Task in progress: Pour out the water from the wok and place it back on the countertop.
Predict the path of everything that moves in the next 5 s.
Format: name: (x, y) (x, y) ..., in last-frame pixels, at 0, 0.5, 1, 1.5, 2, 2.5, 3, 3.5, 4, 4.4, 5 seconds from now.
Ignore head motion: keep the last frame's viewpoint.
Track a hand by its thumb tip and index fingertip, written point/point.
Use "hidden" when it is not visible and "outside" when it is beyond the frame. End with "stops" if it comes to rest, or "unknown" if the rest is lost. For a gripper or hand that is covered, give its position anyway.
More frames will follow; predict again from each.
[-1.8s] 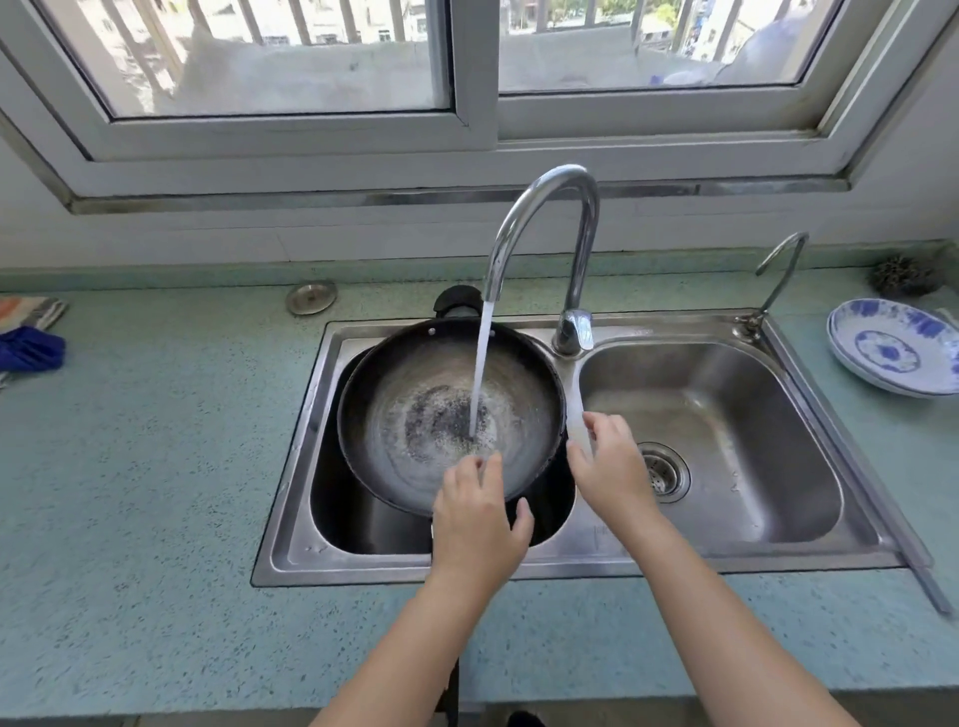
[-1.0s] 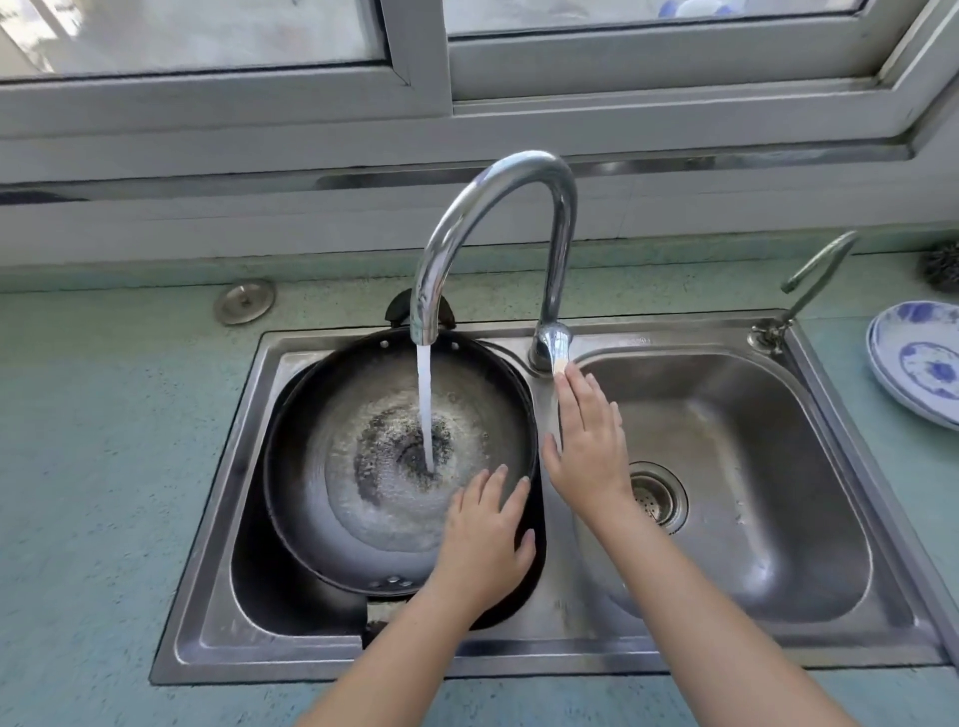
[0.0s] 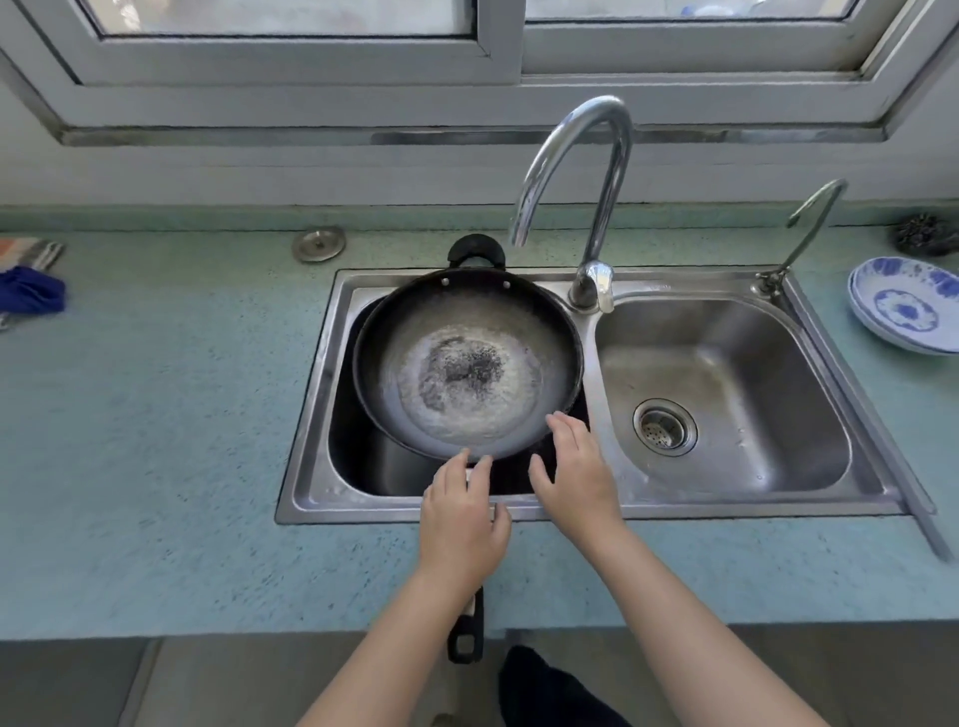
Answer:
black wok with long handle: (468, 364) (463, 372) (460, 372) (466, 354) (464, 346) (463, 343) (463, 337) (458, 337) (453, 335) (445, 333) (446, 333)
left hand: (498, 517)/(486, 480) (488, 596)/(464, 542) (484, 573)/(469, 560) (462, 590)/(456, 548) (463, 601)/(457, 555) (450, 576)/(452, 550) (461, 582)/(466, 560) (457, 584)/(456, 558) (448, 588)/(450, 561) (442, 588)/(437, 571) (447, 586)/(443, 565)
right hand: (534, 456)/(549, 417) (473, 546)/(483, 516) (463, 544)/(469, 524) (427, 537)/(420, 523) (424, 512)/(422, 513) (420, 521)/(416, 529) (427, 523)/(428, 527) (417, 526)/(422, 531) (409, 527)/(416, 533) (405, 527)/(414, 529) (405, 524)/(424, 525)

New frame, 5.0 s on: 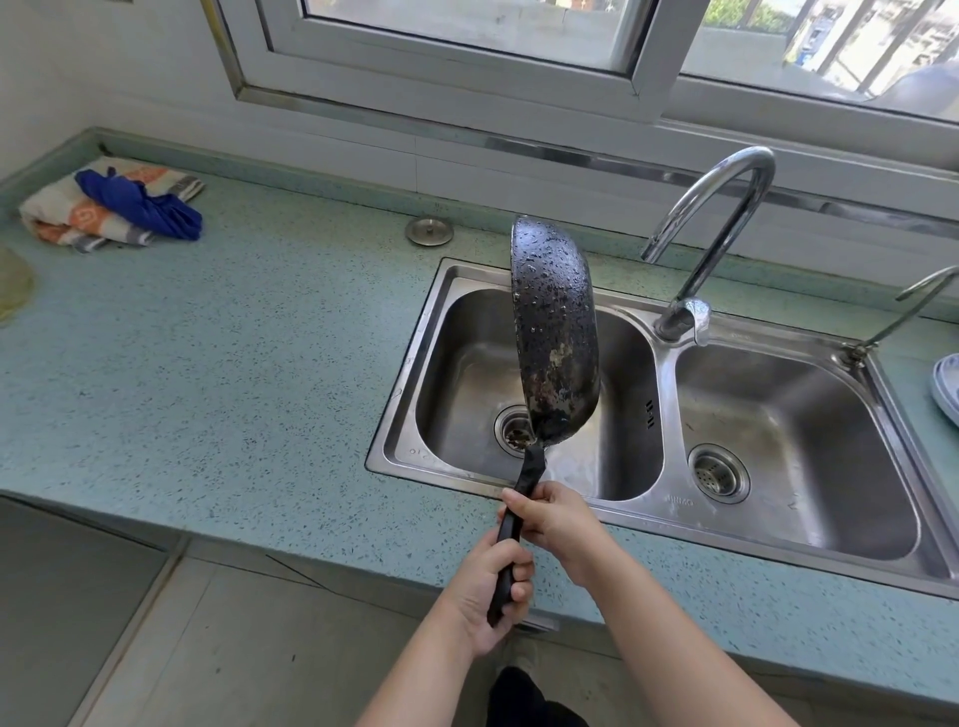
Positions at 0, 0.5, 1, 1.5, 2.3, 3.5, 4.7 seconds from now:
black wok with long handle: (556, 330) (546, 330) (545, 332) (570, 335) (562, 363) (545, 354) (219, 408)
left hand: (530, 558)/(531, 537) (527, 556)/(522, 543) (531, 557)/(523, 556) (532, 562)/(541, 539) (546, 574)/(545, 547) (539, 555)/(545, 533) (332, 658)/(343, 643)
right hand: (497, 493)/(511, 499) (493, 492)/(509, 498) (497, 493)/(514, 499) (504, 499)/(508, 505) (527, 503)/(513, 510) (498, 506)/(516, 502) (278, 623)/(308, 611)

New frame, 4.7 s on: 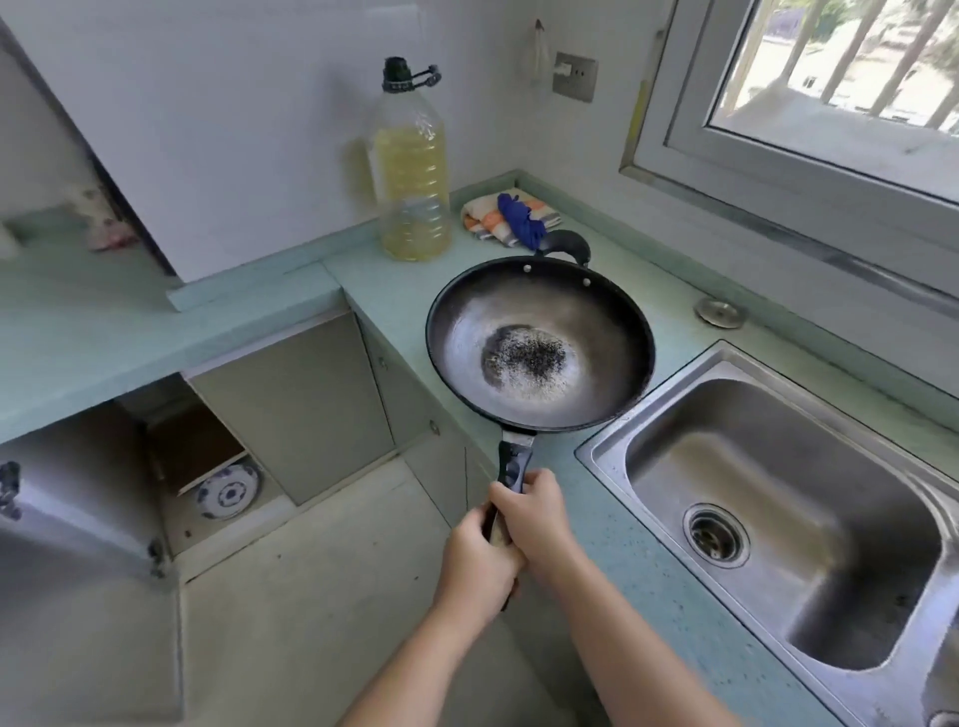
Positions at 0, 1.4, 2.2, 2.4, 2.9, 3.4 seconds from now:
black wok with long handle: (539, 343) outside outside outside outside outside
left hand: (515, 525)/(527, 520) outside outside outside outside outside
right hand: (491, 488)/(511, 493) outside outside outside outside outside

